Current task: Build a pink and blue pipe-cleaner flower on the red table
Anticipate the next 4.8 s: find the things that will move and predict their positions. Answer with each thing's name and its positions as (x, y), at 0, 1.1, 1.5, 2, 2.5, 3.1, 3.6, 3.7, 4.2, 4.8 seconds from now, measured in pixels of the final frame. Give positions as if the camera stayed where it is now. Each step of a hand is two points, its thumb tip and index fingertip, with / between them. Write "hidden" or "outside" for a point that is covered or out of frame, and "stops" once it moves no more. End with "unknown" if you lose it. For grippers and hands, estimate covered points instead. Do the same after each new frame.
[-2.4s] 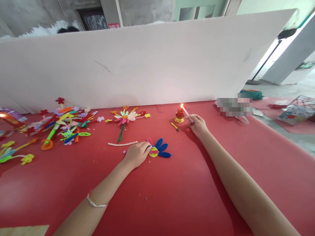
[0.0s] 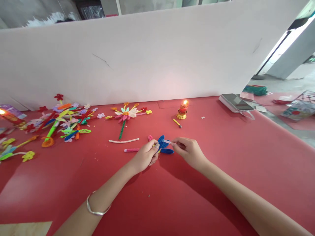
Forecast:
translucent glue stick: (169, 142) (185, 134) (178, 143) (179, 143) (192, 132) (197, 131) (192, 137) (191, 137) (190, 137) (184, 140)
blue and pink pipe-cleaner flower with pink stem: (158, 150) (158, 150) (158, 150) (158, 150) (156, 149) (154, 134) (157, 135) (157, 135) (158, 136) (155, 143)
blue pipe-cleaner petal: (163, 145) (161, 143) (164, 150) (166, 149) (174, 134) (174, 135) (168, 140) (168, 140) (167, 142) (164, 146)
left hand: (162, 144)/(159, 150) (162, 144)/(161, 147) (166, 149)/(167, 155) (166, 148)/(171, 149) (147, 153)/(146, 152) (149, 140)/(151, 139) (155, 142)/(156, 140) (155, 142)/(157, 140) (157, 140)/(153, 151) (155, 142)/(153, 157)
right hand: (172, 144)/(171, 147) (173, 141)/(182, 142) (168, 154)/(177, 151) (169, 154)/(177, 151) (178, 137)/(188, 139) (180, 137)/(193, 138) (172, 142)/(188, 143) (172, 142)/(188, 144) (170, 143)/(187, 144) (167, 147)/(182, 147)

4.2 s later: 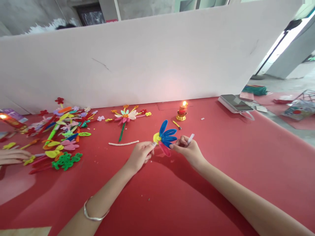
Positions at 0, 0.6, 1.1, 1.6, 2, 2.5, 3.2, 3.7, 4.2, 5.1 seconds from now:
translucent glue stick: (190, 139) (184, 142) (177, 146) (174, 150) (173, 150) (172, 152) (174, 151) (178, 145) (182, 142) (183, 143)
blue and pink pipe-cleaner flower with pink stem: (157, 138) (155, 145) (156, 147) (156, 147) (156, 148) (157, 148) (155, 147) stops
blue pipe-cleaner petal: (167, 144) (164, 149) (163, 150) (162, 150) (162, 150) (164, 153) (164, 153) (166, 153) (166, 153) (163, 154)
left hand: (157, 142)/(152, 153) (154, 144)/(154, 159) (154, 150)/(156, 146) (155, 150)/(156, 148) (155, 150)/(156, 149) (157, 151)/(157, 150) (155, 150)/(158, 150) (155, 151)/(158, 150) (152, 149)/(156, 140) (88, 137)/(77, 137)
right hand: (170, 145)/(187, 146) (167, 149)/(182, 149) (167, 151)/(170, 150) (166, 151)/(164, 151) (167, 151)/(163, 153) (170, 152)/(161, 151) (171, 151)/(165, 152) (172, 148)/(170, 150) (167, 149)/(176, 147) (167, 152)/(175, 149)

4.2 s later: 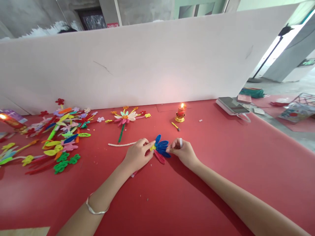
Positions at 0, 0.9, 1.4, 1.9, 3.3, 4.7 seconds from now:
translucent glue stick: (181, 143) (182, 144) (179, 144) (178, 146) (181, 144) (191, 112)
blue pipe-cleaner petal: (164, 153) (164, 154) (164, 153) (164, 153) (169, 148) (169, 148)
light pink pipe-cleaner petal: hidden hidden hidden hidden (163, 152) (156, 150)
left hand: (151, 150)/(155, 142) (88, 138)/(77, 138) (77, 144)/(67, 144) (74, 136)/(71, 137) (160, 153)/(164, 153) (157, 152)/(154, 160)
right hand: (166, 150)/(175, 148) (166, 153)/(173, 150) (168, 149)/(168, 148) (165, 152)/(169, 152) (167, 148)/(168, 151) (194, 114)/(195, 116)

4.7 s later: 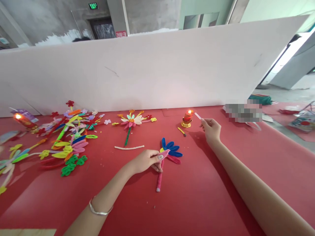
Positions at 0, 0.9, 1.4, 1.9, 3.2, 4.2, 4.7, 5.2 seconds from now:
translucent glue stick: (199, 117) (195, 117) (195, 117) (194, 117) (195, 117) (195, 118) (195, 118) (180, 122)
light pink pipe-cleaner petal: (164, 154) (148, 139) (149, 138) (148, 139) (149, 139) (149, 139) (149, 139) (152, 142)
left hand: (165, 156)/(161, 164) (149, 141)/(149, 144) (150, 141)/(148, 145) (150, 141)/(148, 146) (150, 141)/(148, 146) (150, 142)/(149, 146) (151, 142)/(149, 146) (154, 145)/(153, 147)
right hand: (202, 119)/(202, 121) (199, 120)/(197, 121) (199, 120)/(196, 121) (197, 120)/(197, 122) (197, 120)/(201, 124) (197, 121)/(200, 123) (198, 121)/(199, 123) (184, 126)/(180, 129)

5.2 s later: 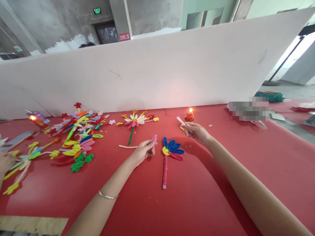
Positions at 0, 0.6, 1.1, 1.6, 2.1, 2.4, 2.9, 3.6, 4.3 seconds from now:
translucent glue stick: (181, 121) (174, 148) (175, 151) (174, 151) (175, 150) (175, 151) (178, 149) (169, 154) (181, 148)
blue pipe-cleaner petal: (178, 151) (178, 151) (178, 151) (178, 151) (178, 151) (178, 151) (178, 151) (178, 151) (172, 142)
light pink pipe-cleaner petal: (154, 140) (166, 151) (168, 151) (168, 153) (168, 153) (169, 153) (170, 157) (155, 142) (161, 149)
left hand: (156, 143)/(155, 145) (167, 150)/(166, 158) (168, 151)/(167, 159) (168, 152)/(169, 158) (168, 152)/(170, 159) (169, 152)/(170, 159) (169, 157)/(165, 165) (153, 143)/(155, 144) (160, 151)/(162, 149)
right hand: (185, 125)/(182, 127) (179, 148)/(179, 155) (179, 151)/(180, 159) (179, 152)/(181, 159) (180, 153)/(180, 156) (181, 154)/(180, 156) (182, 151)/(183, 155) (164, 166)/(171, 162) (189, 159)/(188, 156)

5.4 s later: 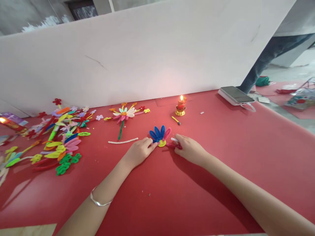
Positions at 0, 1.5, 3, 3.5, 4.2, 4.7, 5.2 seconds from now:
translucent glue stick: (174, 140) (169, 145) stops
right hand: (178, 148)/(179, 146) (173, 143)/(171, 147) (172, 143)/(167, 145) stops

